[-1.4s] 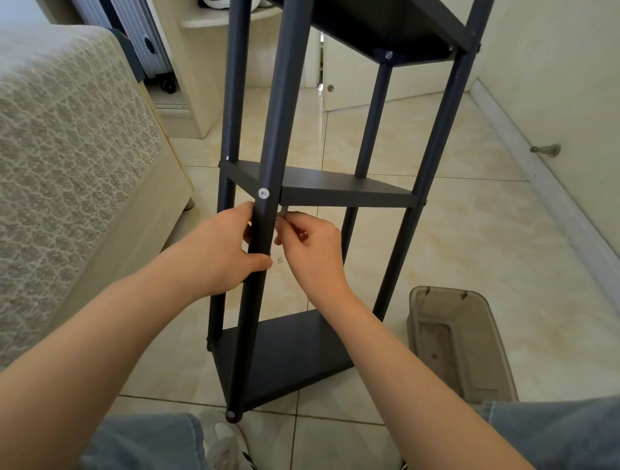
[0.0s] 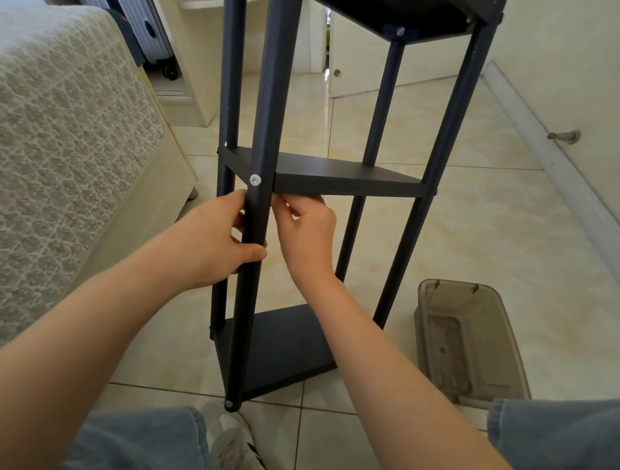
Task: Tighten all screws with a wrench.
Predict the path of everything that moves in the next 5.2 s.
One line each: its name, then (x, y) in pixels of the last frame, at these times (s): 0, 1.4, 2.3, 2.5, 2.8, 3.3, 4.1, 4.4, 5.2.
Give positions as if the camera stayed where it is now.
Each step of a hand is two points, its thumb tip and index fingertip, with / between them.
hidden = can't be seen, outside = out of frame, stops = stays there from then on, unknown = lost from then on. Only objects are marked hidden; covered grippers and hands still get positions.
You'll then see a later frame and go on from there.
black three-tier shelf: (322, 175) (321, 184) (301, 186) (294, 194) (287, 207) (303, 193) (322, 191) (313, 188) (315, 187)
small silver wrench: hidden (448, 155) (411, 106) (397, 107) (367, 95) (367, 23) (270, 54) (254, 52) (339, 128)
left hand: (267, 250)/(264, 204) (239, 268)/(234, 223) (191, 242)/(185, 199) (186, 246)/(179, 203) (189, 259)/(178, 219) (213, 230)/(198, 198) (327, 248)/(321, 191) (311, 245)/(312, 180) (298, 237)/(298, 163)
right hand: (275, 196)/(272, 190) (432, 173)/(447, 170) (391, 130)/(383, 136) (379, 133)/(371, 150) (347, 124)/(334, 133) (335, 69)/(333, 86) (253, 89)/(229, 85) (239, 86)/(216, 83) (321, 154)/(321, 173)

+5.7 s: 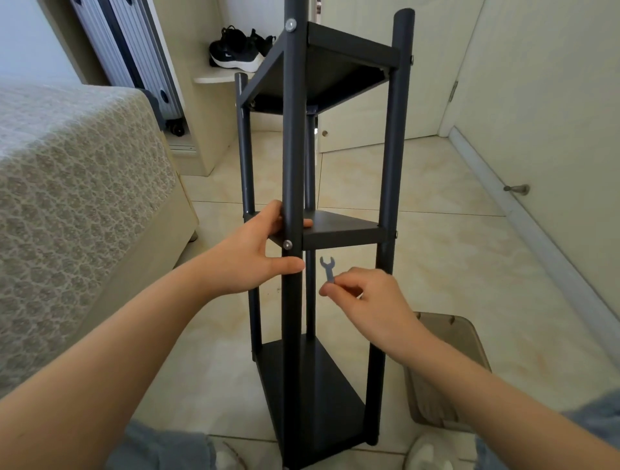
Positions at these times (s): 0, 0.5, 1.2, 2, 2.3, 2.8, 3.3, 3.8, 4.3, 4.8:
small silver wrench: (329, 272) (311, 258) (309, 250) (310, 251) (310, 251) (313, 250) (313, 252) (312, 254) (311, 256) (307, 248)
left hand: (304, 263)/(303, 212) (298, 258)/(297, 205) (298, 258)/(299, 201) (292, 257)/(295, 200) (297, 258)/(298, 201) stops
right hand: (322, 285)/(318, 293) (307, 271)/(300, 285) (301, 254)/(295, 266) (295, 245)/(290, 243) (301, 260)/(296, 270) (305, 255)/(305, 270) (294, 247)/(291, 250) (294, 251)/(289, 250) (304, 265)/(298, 277) (303, 252)/(297, 256)

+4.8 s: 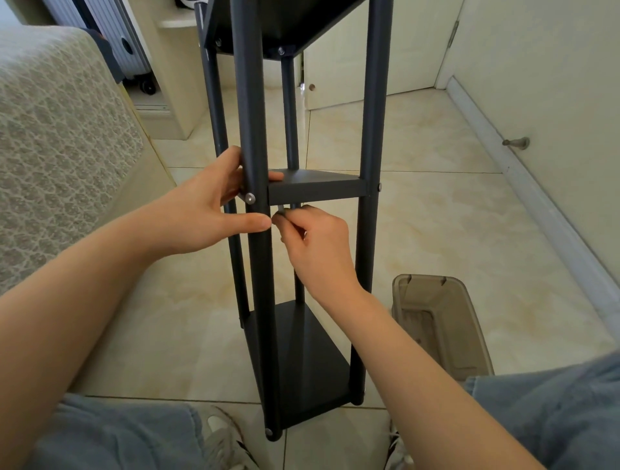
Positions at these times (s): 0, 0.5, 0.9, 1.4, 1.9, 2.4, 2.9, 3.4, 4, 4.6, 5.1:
black three-tier shelf: (295, 184) (297, 186) (301, 187) (307, 190) (298, 203) (297, 202) (309, 200) (316, 206) (289, 186) (293, 188) (297, 188)
small silver wrench: (281, 209) (280, 211) (279, 212) (365, 216) (400, 226) (406, 287) (410, 331) stops
left hand: (269, 225)/(271, 155) (270, 226)/(274, 152) (276, 227)/(280, 153) (279, 236)/(283, 168) (269, 134)/(262, 111) (275, 135)/(267, 113) (301, 131)/(292, 112) (328, 161)/(326, 124) (331, 179)/(321, 140) (396, 199)/(386, 169) (385, 205)/(378, 191)
right hand: (280, 216)/(275, 220) (272, 212)/(270, 210) (279, 226)/(276, 222) (358, 231)/(349, 235) (397, 239)/(385, 249) (421, 306)/(427, 323) (424, 301)/(426, 316) (422, 139)/(422, 126) (374, 130)/(383, 106) (396, 139)/(402, 123) (408, 147)/(394, 114)

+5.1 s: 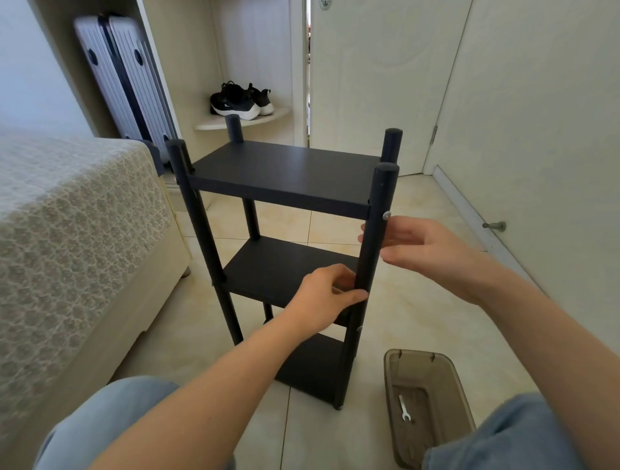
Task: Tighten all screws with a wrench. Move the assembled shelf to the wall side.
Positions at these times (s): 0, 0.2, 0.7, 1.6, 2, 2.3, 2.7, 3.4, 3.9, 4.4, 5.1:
black three-tier shelf: (294, 276) (298, 287) (294, 277) (312, 191) (322, 96) outside outside outside outside outside (534, 86)
left hand: (364, 291)/(359, 278) (309, 265)/(307, 258) (208, 210)/(185, 202) (273, 137)/(266, 136) (278, 45)/(268, 79) outside outside outside outside outside/(446, 10) (479, 84)/(490, 85)
right hand: (375, 252)/(364, 229) (358, 241)/(357, 225) (360, 213)/(353, 220) (369, 129)/(365, 144) (379, 82)/(379, 96) outside outside outside outside outside (556, 85)/(557, 89)

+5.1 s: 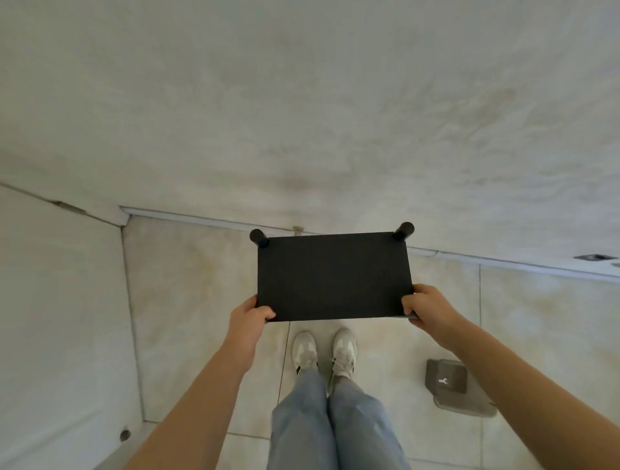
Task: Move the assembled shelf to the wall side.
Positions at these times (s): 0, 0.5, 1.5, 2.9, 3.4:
black three-tier shelf: (333, 278) (348, 269) (355, 262) (356, 230) (357, 231)
left hand: (270, 318)/(274, 300) (290, 294)/(293, 279) (310, 233)/(299, 230) (313, 201)/(301, 199) (314, 203)/(300, 201)
right hand: (407, 315)/(403, 308) (410, 306)/(409, 300) (404, 242)/(420, 238) (404, 211)/(417, 215) (403, 214)/(418, 213)

